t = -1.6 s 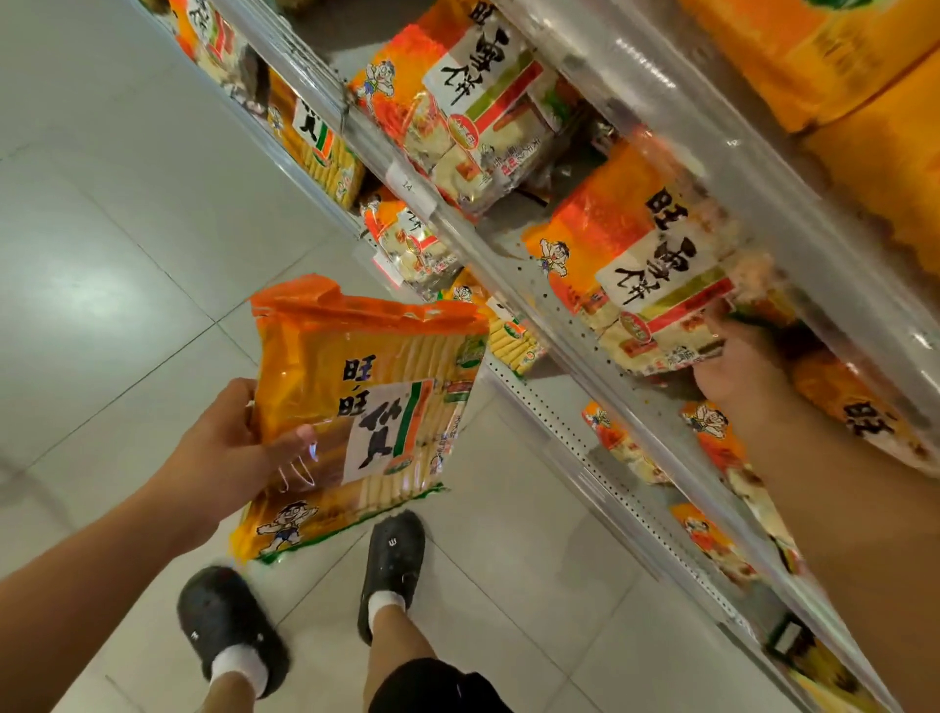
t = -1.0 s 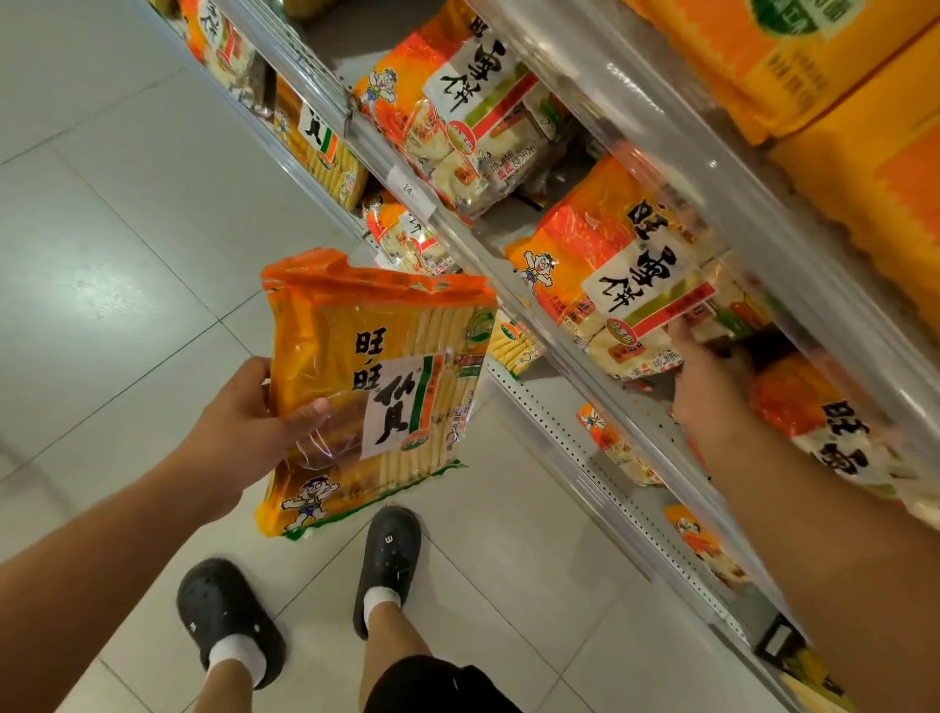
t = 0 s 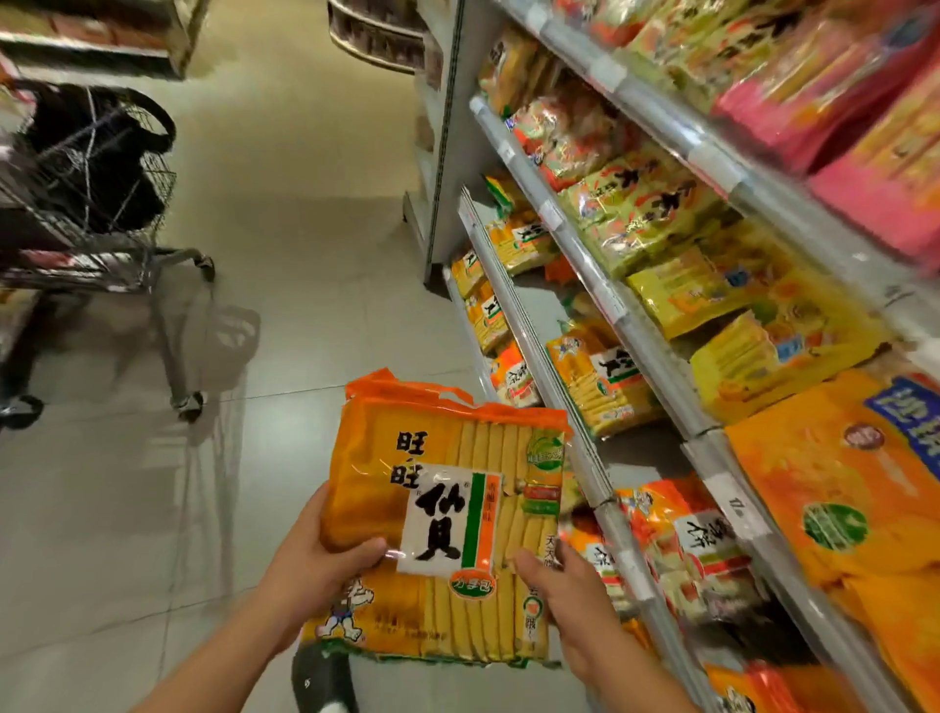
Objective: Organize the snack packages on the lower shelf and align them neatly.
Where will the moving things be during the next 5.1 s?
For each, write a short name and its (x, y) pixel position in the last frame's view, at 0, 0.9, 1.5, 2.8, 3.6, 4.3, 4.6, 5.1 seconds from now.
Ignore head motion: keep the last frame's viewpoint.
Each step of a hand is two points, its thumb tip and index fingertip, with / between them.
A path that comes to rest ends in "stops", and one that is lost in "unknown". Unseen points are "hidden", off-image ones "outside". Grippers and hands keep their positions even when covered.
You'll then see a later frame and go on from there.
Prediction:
yellow senbei rice cracker bag: (445, 522) (394, 258) (435, 226) (568, 285) (559, 285) (553, 292) stops
left hand: (387, 542)/(355, 486) (357, 258)/(338, 246) (405, 217)/(402, 204) (532, 284)/(542, 265) (527, 276)/(544, 266) (484, 344)/(504, 337) (521, 336)/(515, 335) (510, 347)/(518, 340)
right hand: (512, 559)/(521, 543) (434, 282)/(438, 287) (437, 256)/(455, 255) (559, 316)/(571, 317) (548, 325)/(566, 314) (523, 332)/(539, 320) stops

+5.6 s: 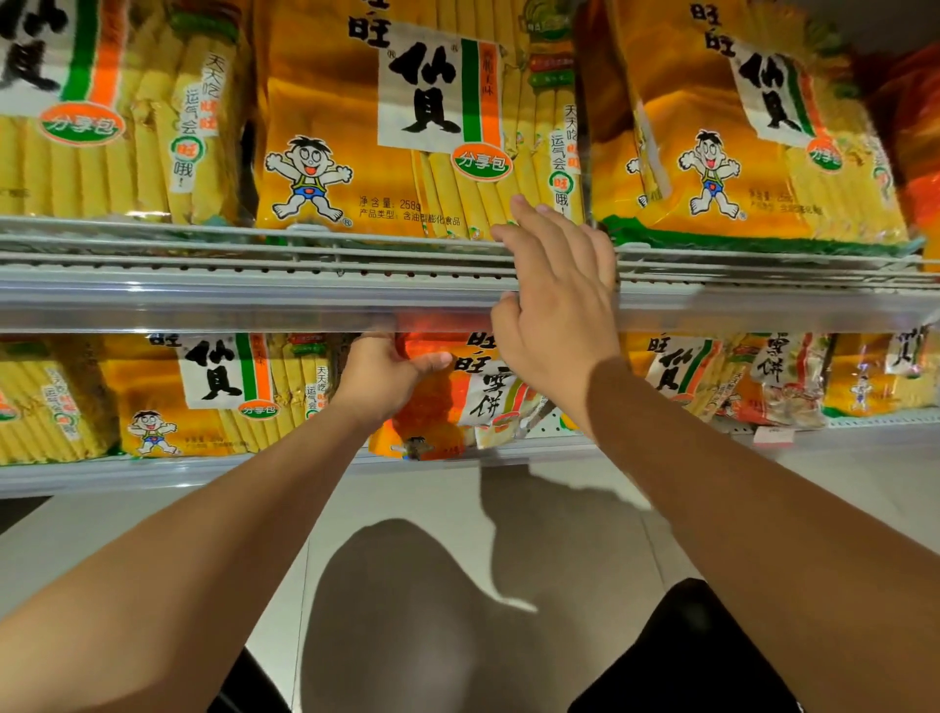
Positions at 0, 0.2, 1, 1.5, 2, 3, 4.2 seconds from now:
red-orange snow rice cracker bag: (463, 394) (457, 416) hidden hidden hidden hidden outside
left hand: (451, 351)/(430, 342) (422, 380)/(399, 353) unknown

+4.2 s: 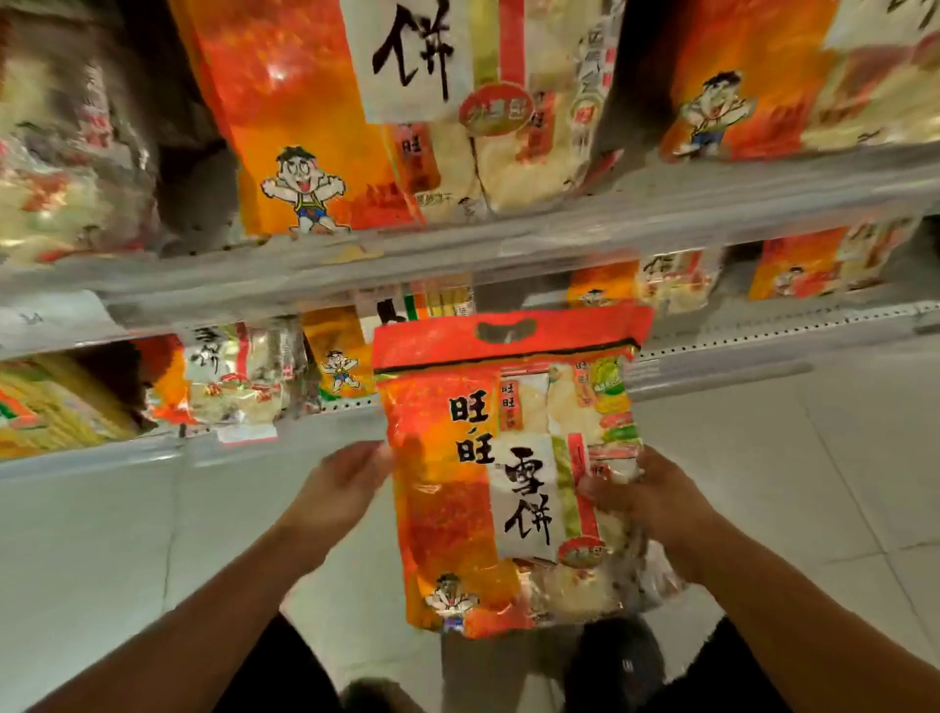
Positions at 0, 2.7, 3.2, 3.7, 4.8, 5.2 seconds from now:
red-orange snow rice cracker bag: (517, 473) hidden (391, 305) (323, 345) stops
yellow senbei rice cracker bag: (367, 326) (224, 533) (245, 489) (177, 533) hidden hidden
left hand: (399, 447)/(406, 461) (194, 629)/(156, 599) (222, 572)/(198, 533) (143, 641)/(139, 602) unknown

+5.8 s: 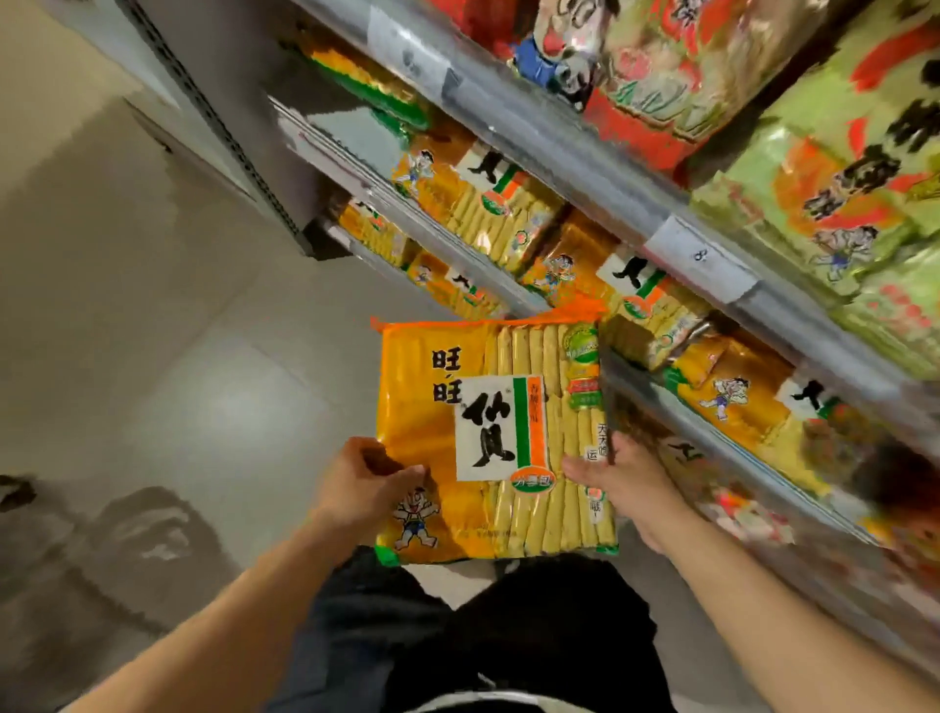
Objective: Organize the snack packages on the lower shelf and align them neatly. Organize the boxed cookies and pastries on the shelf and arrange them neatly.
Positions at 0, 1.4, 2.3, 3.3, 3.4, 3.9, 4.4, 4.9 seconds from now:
yellow senbei rice cracker bag: (492, 434) (585, 345) (580, 349) (838, 631) (838, 631) hidden hidden hidden
left hand: (423, 465)/(391, 451) (543, 341)/(536, 321) (538, 348)/(536, 312) outside outside outside unknown
right hand: (556, 461)/(580, 429) (601, 388)/(617, 385) (596, 406)/(625, 397) outside outside unknown

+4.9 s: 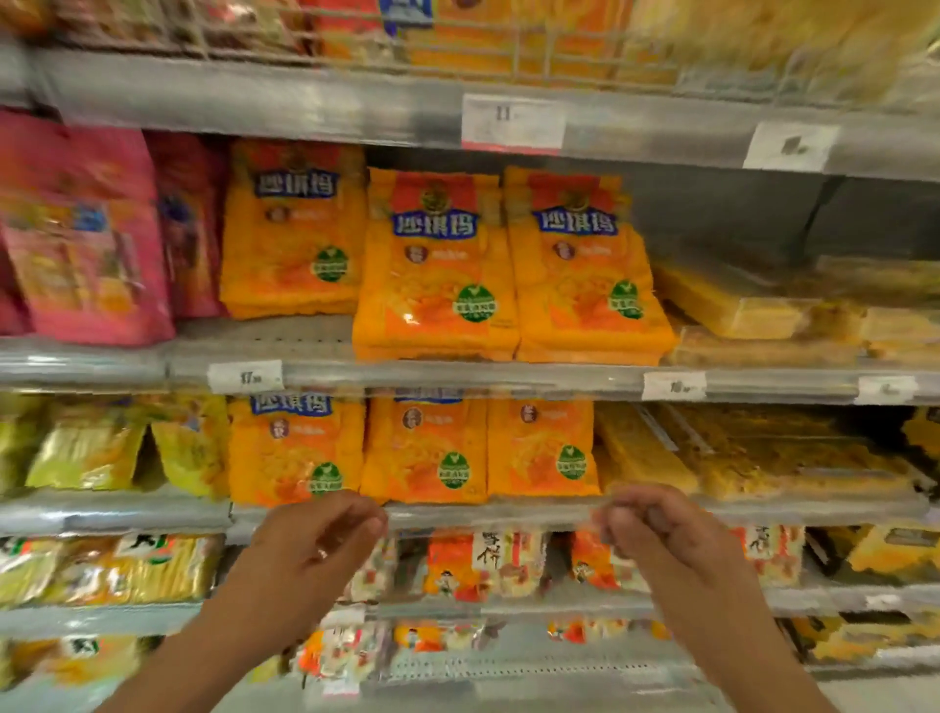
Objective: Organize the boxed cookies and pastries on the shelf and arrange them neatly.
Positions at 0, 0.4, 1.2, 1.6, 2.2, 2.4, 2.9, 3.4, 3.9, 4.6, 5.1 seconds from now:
large orange sachima bag: (507, 32) (507, 32) outside outside outside outside (326, 300) (292, 302) (307, 270) (306, 286) (303, 291)
left hand: (383, 523)/(396, 514) (313, 250)/(321, 268) outside outside outside outside (148, 242)/(143, 207) (172, 259)/(150, 212) (254, 259)/(209, 206) (251, 280)/(215, 240) (278, 235)/(289, 217)
right hand: (611, 515)/(602, 504) (457, 220)/(450, 197) outside outside outside outside (265, 245)/(350, 226) (273, 240)/(311, 251) (299, 186)/(325, 198) (297, 267)/(333, 229) (342, 275)/(358, 215)

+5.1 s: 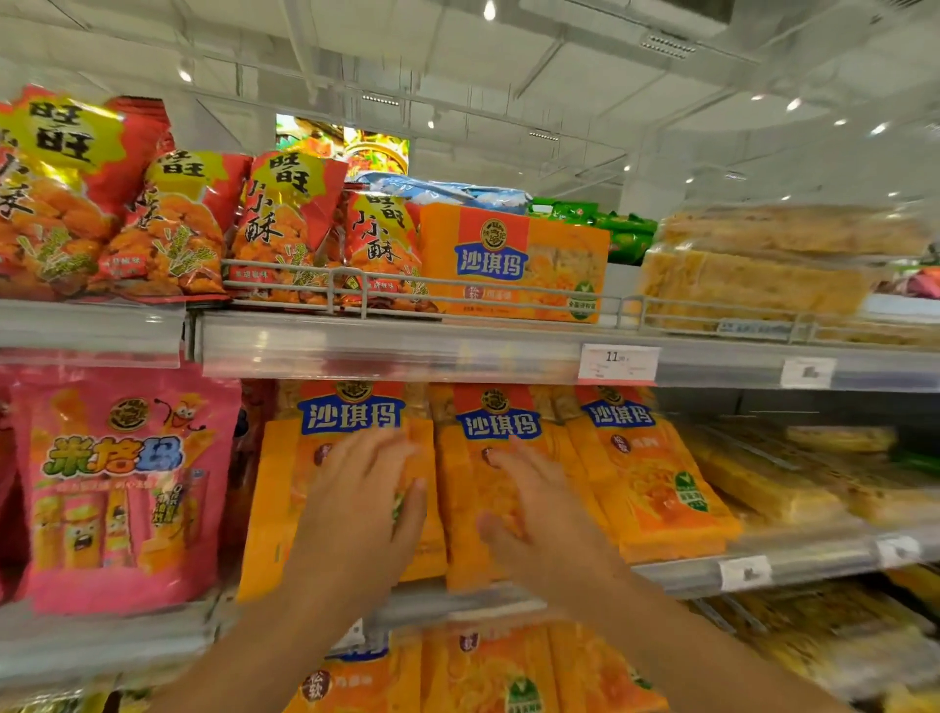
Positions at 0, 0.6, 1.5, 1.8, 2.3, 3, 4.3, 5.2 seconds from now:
small rectangular orange sachima pack: (514, 265) (514, 265) (528, 268) (542, 270) (583, 269) (580, 260) (793, 283) (793, 283)
left hand: (422, 479)/(418, 451) (510, 307)/(488, 288) (505, 305)/(486, 285) (503, 308)/(484, 286) (511, 304)/(491, 238) (508, 300)/(485, 231) (841, 362)/(821, 321) (912, 350)/(889, 323)
right hand: (475, 510)/(481, 442) (617, 339)/(613, 294) (495, 261)/(490, 228) (508, 261)/(500, 226) (540, 251)/(533, 220) (613, 280)/(599, 244) (912, 363)/(908, 317) (899, 311)/(871, 315)

